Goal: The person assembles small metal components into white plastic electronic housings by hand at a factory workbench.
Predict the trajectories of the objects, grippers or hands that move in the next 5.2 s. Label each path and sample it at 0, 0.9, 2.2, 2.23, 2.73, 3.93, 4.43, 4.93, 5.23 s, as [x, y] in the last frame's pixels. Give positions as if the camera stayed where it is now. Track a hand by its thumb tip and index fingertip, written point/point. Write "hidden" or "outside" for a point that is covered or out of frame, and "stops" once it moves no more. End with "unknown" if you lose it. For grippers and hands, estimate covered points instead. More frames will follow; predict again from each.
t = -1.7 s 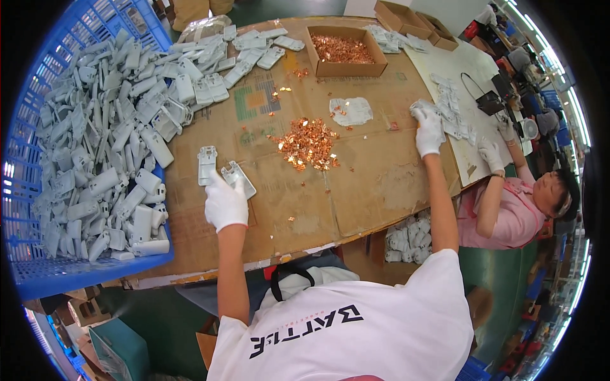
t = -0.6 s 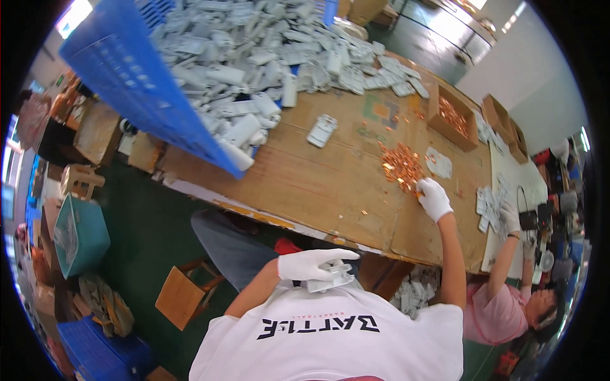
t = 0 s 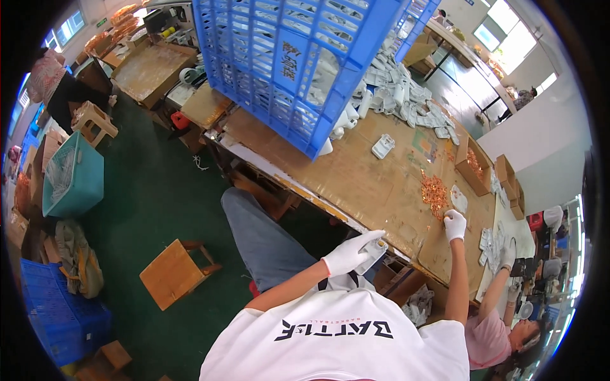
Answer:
orange hand tool: [446, 218] [397, 182] [380, 210] [382, 210] [383, 212] [399, 217] [389, 220] [368, 268] [368, 269]
white plastic housing: [371, 255] [370, 179] [350, 179] stops
white plastic housing: hidden hidden hidden hidden hidden [390, 201] [385, 215] [364, 265] [366, 261]
left hand: [368, 255]/[384, 233] [382, 175]/[380, 155] [344, 114]/[334, 104] [345, 112]/[334, 103] [357, 108]/[349, 99] [384, 205]/[387, 187] [381, 219]/[389, 201] [363, 273]/[366, 258] [358, 263]/[363, 256]
right hand: [447, 218]/[446, 215] [395, 183]/[397, 174] [382, 211]/[384, 206] [382, 211]/[384, 205] [383, 213]/[384, 206] [396, 217]/[401, 204] [390, 220]/[394, 208] [368, 268]/[369, 261] [368, 271]/[368, 259]

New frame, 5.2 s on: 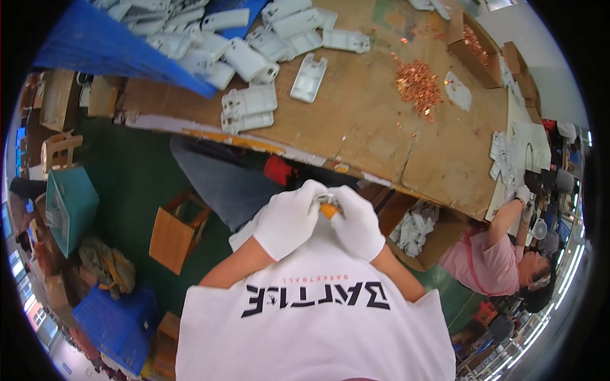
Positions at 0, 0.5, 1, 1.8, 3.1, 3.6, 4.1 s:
orange hand tool: [328, 210] [326, 213] [500, 158] hidden [271, 144] [282, 199] [302, 195]
white plastic housing: [324, 200] [319, 200] [499, 150] hidden hidden hidden hidden
white plastic housing: [250, 100] [250, 100] [258, 94] [365, 102] [278, 126] [279, 196] hidden
left hand: [313, 204]/[319, 194] [317, 198]/[318, 192] [254, 112]/[248, 95] [352, 93]/[354, 83] [270, 151]/[260, 136] [273, 213]/[269, 208] [285, 199]/[285, 198]
right hand: [329, 212]/[326, 196] [325, 213]/[326, 197] [499, 156]/[500, 158] [439, 123]/[440, 121] [270, 143]/[258, 123] [277, 200]/[279, 197] [302, 195]/[291, 190]

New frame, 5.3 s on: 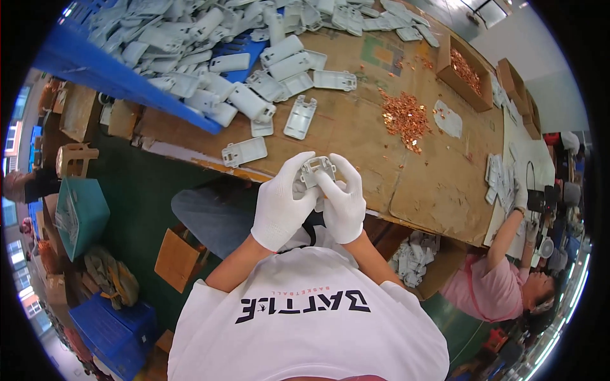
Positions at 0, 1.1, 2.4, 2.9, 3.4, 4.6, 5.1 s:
orange hand tool: hidden hidden [441, 117] hidden hidden [305, 173] [307, 209]
white plastic housing: [317, 176] [367, 176] hidden hidden hidden hidden hidden
white plastic housing: [245, 151] [245, 151] [245, 151] [245, 151] [255, 148] [297, 174] [303, 205]
left hand: [315, 190]/[309, 156] [367, 182]/[369, 161] [201, 180]/[202, 174] [250, 151]/[226, 144] [264, 144]/[243, 122] [303, 188]/[295, 166] [300, 209]/[299, 203]
right hand: [324, 191]/[317, 173] [362, 196]/[365, 175] [439, 114]/[437, 110] [426, 111]/[429, 109] [407, 104]/[407, 97] [301, 176]/[297, 163] [307, 208]/[308, 199]

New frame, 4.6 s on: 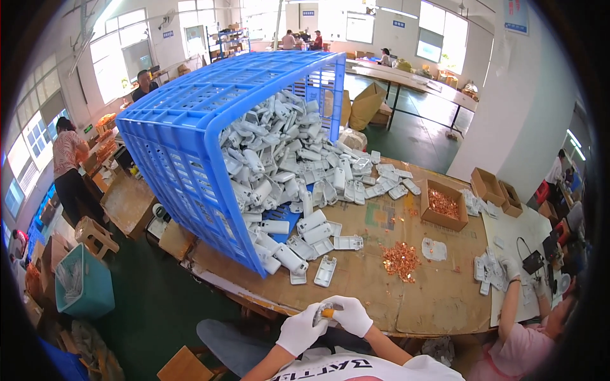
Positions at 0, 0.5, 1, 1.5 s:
orange hand tool: [328, 312] [329, 339] [337, 333] [333, 332]
white plastic housing: [323, 311] [327, 334] [331, 327] [327, 321]
left hand: [327, 322]/[321, 307] [324, 338]/[322, 334] [330, 327]/[329, 320] [328, 320]/[325, 316]
right hand: [325, 314]/[321, 306] [329, 338]/[330, 331] [336, 332]/[333, 319] [331, 332]/[331, 314]

